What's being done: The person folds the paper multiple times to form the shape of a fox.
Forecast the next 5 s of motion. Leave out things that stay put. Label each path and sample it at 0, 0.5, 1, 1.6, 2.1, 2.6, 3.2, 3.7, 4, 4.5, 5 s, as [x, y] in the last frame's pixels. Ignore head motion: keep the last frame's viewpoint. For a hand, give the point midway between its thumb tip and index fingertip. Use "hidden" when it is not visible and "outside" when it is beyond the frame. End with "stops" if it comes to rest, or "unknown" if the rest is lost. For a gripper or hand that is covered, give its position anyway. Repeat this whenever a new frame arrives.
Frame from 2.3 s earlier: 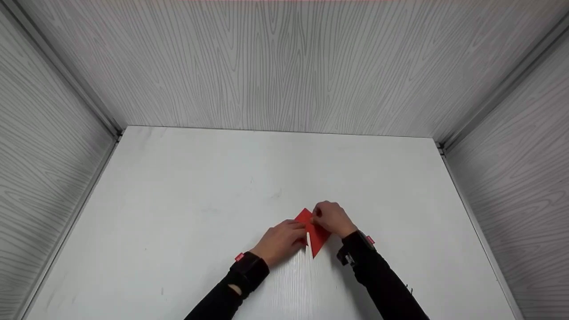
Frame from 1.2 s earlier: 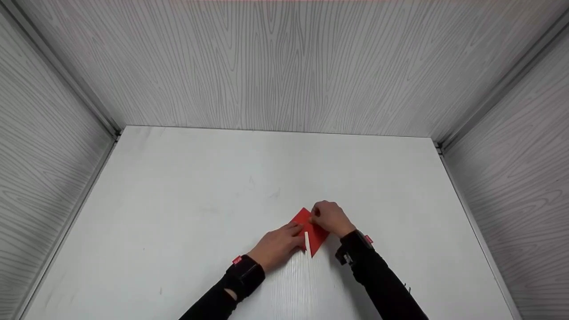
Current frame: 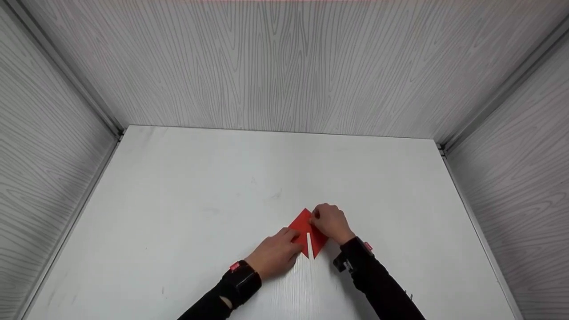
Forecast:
left hand: [296, 248] [296, 248] [296, 241] [290, 210] [295, 204] [296, 205] [289, 212] [284, 218] [280, 222] [274, 226] [278, 223]

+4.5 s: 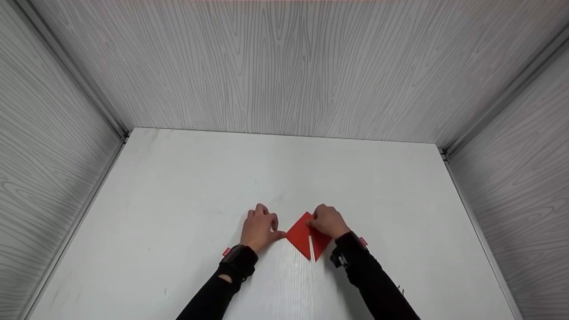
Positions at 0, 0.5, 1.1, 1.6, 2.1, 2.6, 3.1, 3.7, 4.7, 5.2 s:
left hand: [276, 229] [280, 226] [291, 212] [295, 208] [284, 219] [281, 225] [280, 225] [279, 227] [279, 227] [281, 223]

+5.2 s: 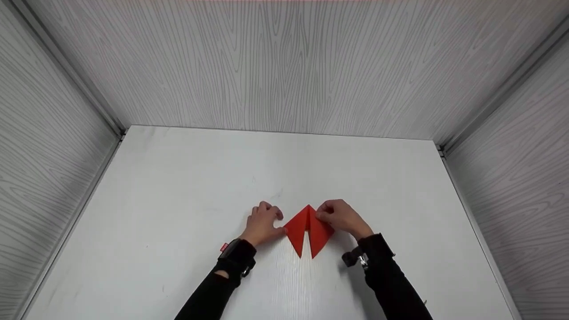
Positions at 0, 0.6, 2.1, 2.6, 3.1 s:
red origami paper: [309, 228] [313, 196] [304, 218] stops
left hand: [279, 220] [270, 205] [283, 225] [282, 229] [281, 229]
right hand: [315, 211] [322, 190] [311, 226] stops

